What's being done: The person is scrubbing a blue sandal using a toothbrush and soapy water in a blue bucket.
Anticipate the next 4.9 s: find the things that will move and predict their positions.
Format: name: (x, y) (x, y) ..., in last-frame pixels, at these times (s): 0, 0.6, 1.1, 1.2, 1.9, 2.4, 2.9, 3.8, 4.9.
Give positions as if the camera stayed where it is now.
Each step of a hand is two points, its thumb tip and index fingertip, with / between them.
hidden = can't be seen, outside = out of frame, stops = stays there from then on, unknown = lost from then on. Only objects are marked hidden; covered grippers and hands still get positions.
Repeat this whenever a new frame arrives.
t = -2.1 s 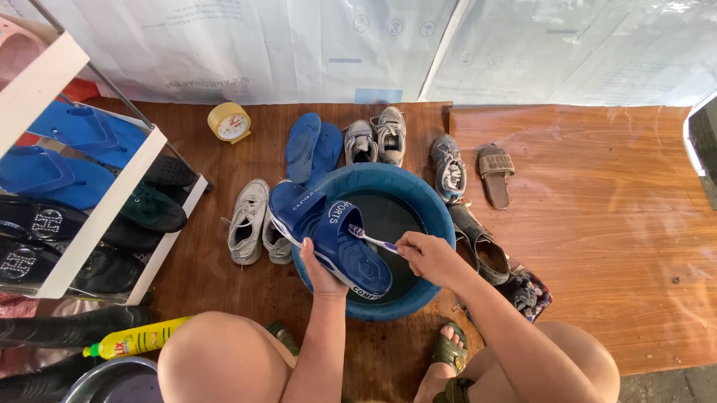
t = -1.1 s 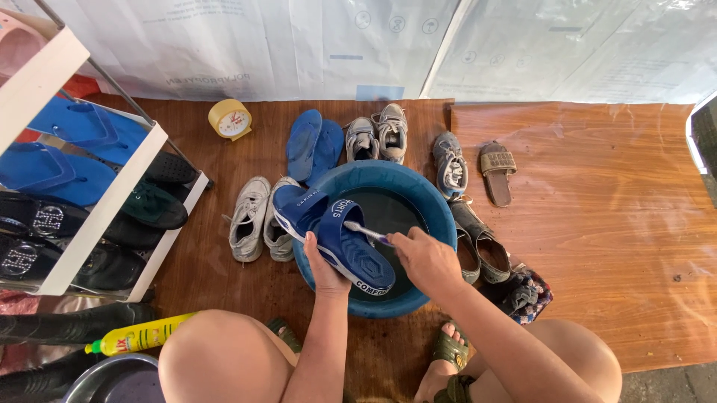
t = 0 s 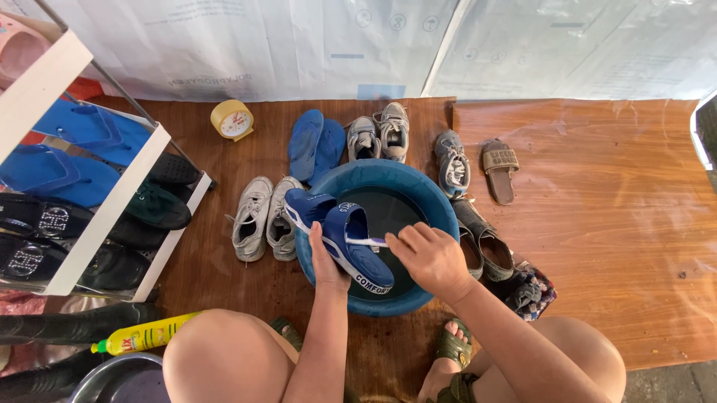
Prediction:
white and purple toothbrush: (376, 242) (381, 237) (371, 264) (376, 249) (359, 250) (365, 246) (386, 225) (383, 233) (364, 256)
left hand: (311, 219)/(319, 216) (306, 224)/(330, 213) (304, 221)/(327, 214) (313, 219)/(335, 215) (303, 208)/(305, 212) (317, 231)/(331, 216) (304, 228)/(326, 218) (305, 243)/(321, 220) (322, 231)/(333, 226)
right hand: (393, 240)/(390, 240) (409, 250)/(406, 248) (383, 273)/(387, 295) (395, 256)/(397, 284) (389, 267)/(375, 246) (392, 273)/(382, 249) (402, 250)/(394, 232) (400, 254)/(385, 251) (390, 276)/(383, 257)

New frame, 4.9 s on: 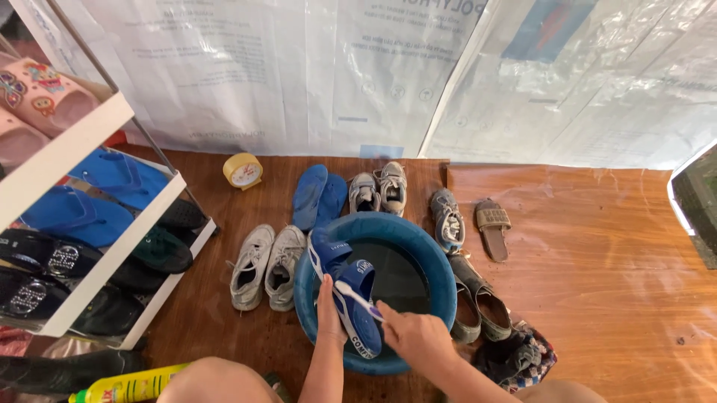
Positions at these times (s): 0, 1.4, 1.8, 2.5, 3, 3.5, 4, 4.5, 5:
dark blue slide sandal: (345, 291) (350, 290) (349, 292) (343, 301) (343, 302) (346, 298) (359, 297) (356, 290) (353, 284)
white and purple toothbrush: (364, 303) (386, 275) (378, 280) (394, 300) (385, 300) (392, 272) (394, 275) (392, 268) (397, 262)
left hand: (325, 278)/(335, 273) (332, 276)/(343, 271) (330, 277)/(339, 272) (344, 276)/(324, 284) (344, 278)/(314, 295) (333, 265)/(329, 287) (340, 264)/(337, 279) (340, 272)/(337, 273) (333, 276)/(340, 269)
right hand: (390, 325)/(383, 305) (404, 305)/(394, 276) (397, 311)/(383, 280) (402, 308)/(405, 306) (391, 318)/(393, 313) (407, 284)/(403, 283) (413, 289)/(404, 275) (411, 283)/(400, 270) (415, 276)/(403, 261)

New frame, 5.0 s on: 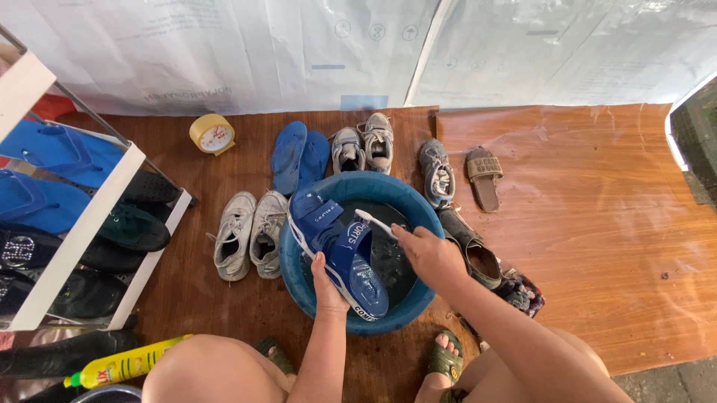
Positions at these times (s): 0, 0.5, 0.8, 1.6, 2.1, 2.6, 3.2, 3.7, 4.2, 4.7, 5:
dark blue slide sandal: (338, 252) (338, 252) (332, 256) (330, 264) (331, 258) (330, 253) (334, 253) (350, 257) (382, 232) (355, 238) (344, 245)
white and purple toothbrush: (384, 227) (402, 239) (389, 273) (362, 261) (359, 253) (366, 239) (374, 236) (382, 216) (393, 195) (352, 232) (356, 242)
left hand: (316, 245)/(324, 236) (307, 250)/(325, 237) (300, 251)/(321, 238) (310, 230)/(306, 246) (306, 232)/(304, 241) (307, 238)/(308, 239) (308, 245)/(321, 235) (313, 250)/(346, 239) (363, 248)/(358, 242) (368, 255)/(379, 245) (290, 259)/(341, 220)
right hand: (403, 241)/(390, 225) (420, 246)/(404, 237) (392, 286)/(394, 294) (392, 270)/(374, 261) (387, 268)/(371, 255) (395, 259)/(380, 245) (399, 256)/(387, 240) (377, 250)/(380, 240) (395, 226)/(398, 221) (362, 262)/(365, 239) (379, 262)/(369, 240)

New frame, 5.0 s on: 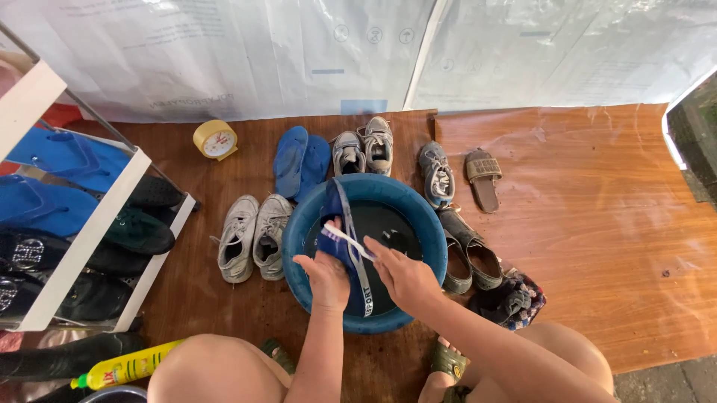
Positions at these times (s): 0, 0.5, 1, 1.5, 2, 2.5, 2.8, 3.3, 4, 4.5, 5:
dark blue slide sandal: (343, 246) (350, 248) (341, 247) (323, 242) (349, 249) (338, 241) (333, 250) (340, 249) (353, 258) (361, 265) (365, 269)
white and purple toothbrush: (354, 243) (358, 243) (366, 235) (355, 268) (385, 217) (379, 222) (380, 226) (385, 219) (382, 227) (387, 237) (388, 241)
left hand: (290, 261)/(339, 222) (291, 260)/(337, 225) (284, 257)/(328, 224) (264, 256)/(305, 222) (337, 248)/(337, 226) (349, 252)/(355, 233) (362, 252)/(366, 234) (372, 256)/(379, 236) (394, 271)/(398, 249) (397, 275)/(402, 253) (397, 283)/(397, 257)
right hand: (377, 262)/(367, 240) (386, 259)/(363, 238) (392, 254)/(371, 234) (384, 275)/(357, 263) (407, 237)/(389, 217) (400, 240)/(384, 224) (403, 244)/(385, 226) (409, 238)/(392, 218) (406, 244)/(386, 224) (412, 251)/(391, 233) (406, 257)/(390, 241)

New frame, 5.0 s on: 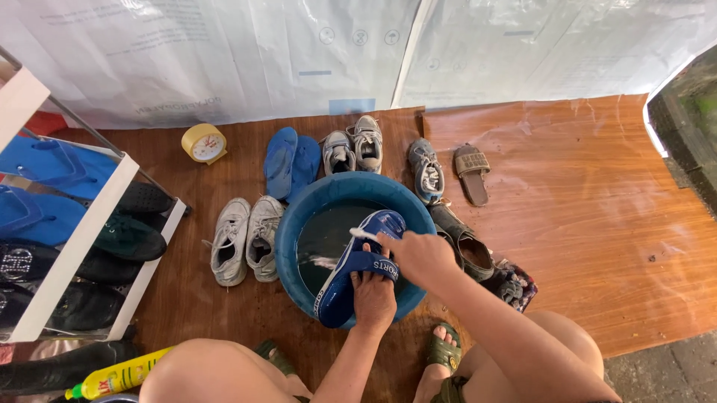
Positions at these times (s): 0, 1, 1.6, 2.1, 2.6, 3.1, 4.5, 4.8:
dark blue slide sandal: (358, 266) (361, 268) (360, 268) (356, 266) (354, 263) (357, 263) (343, 258) (348, 256)
white and purple toothbrush: (380, 238) (364, 260) (388, 233) (395, 220) (380, 228) (384, 226) (372, 233) (376, 222)
left hand: (391, 279)/(390, 253) (401, 281)/(387, 249) (395, 278)/(393, 255) (387, 271)/(381, 245) (391, 260)/(366, 237) (385, 266)/(389, 247) (363, 260)/(366, 242) (365, 261)/(367, 241)
right hand: (399, 253)/(382, 238) (388, 269)/(366, 250) (409, 242)/(391, 228) (410, 230)/(397, 215) (399, 239)/(384, 225) (405, 236)/(389, 222) (394, 247)/(377, 230) (399, 238)/(382, 218)

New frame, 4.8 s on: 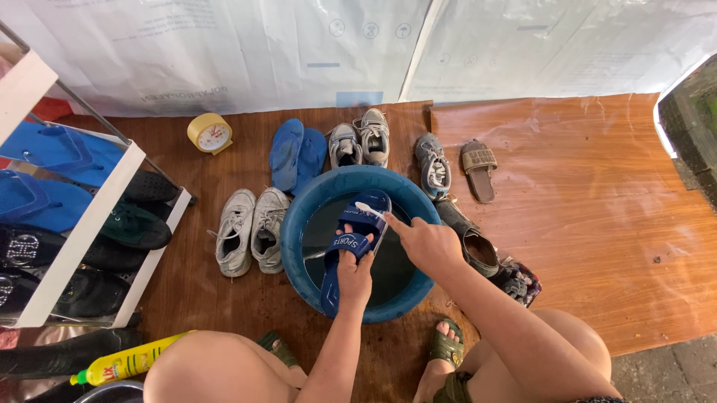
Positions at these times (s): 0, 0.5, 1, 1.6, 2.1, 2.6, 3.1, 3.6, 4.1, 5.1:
white and purple toothbrush: (382, 216) (383, 214) (374, 227) (373, 217) (381, 207) (381, 209) (374, 218) (371, 225) (373, 218) (385, 211)
left hand: (370, 255)/(372, 235) (366, 245)/(362, 237) (343, 244)/(340, 230) (341, 239)/(338, 225) (347, 239)/(342, 234) (347, 242)/(346, 227) (339, 243)/(340, 228) (338, 244)/(339, 228) (359, 246)/(362, 230) (375, 252)/(378, 232)
right hand: (405, 233)/(389, 212) (407, 231)/(391, 211) (398, 242)/(379, 224) (397, 233)/(379, 214) (404, 225)/(387, 204) (404, 224)/(387, 204) (397, 234)/(381, 214) (395, 239)/(375, 222) (396, 233)/(378, 213) (406, 229)/(393, 210)

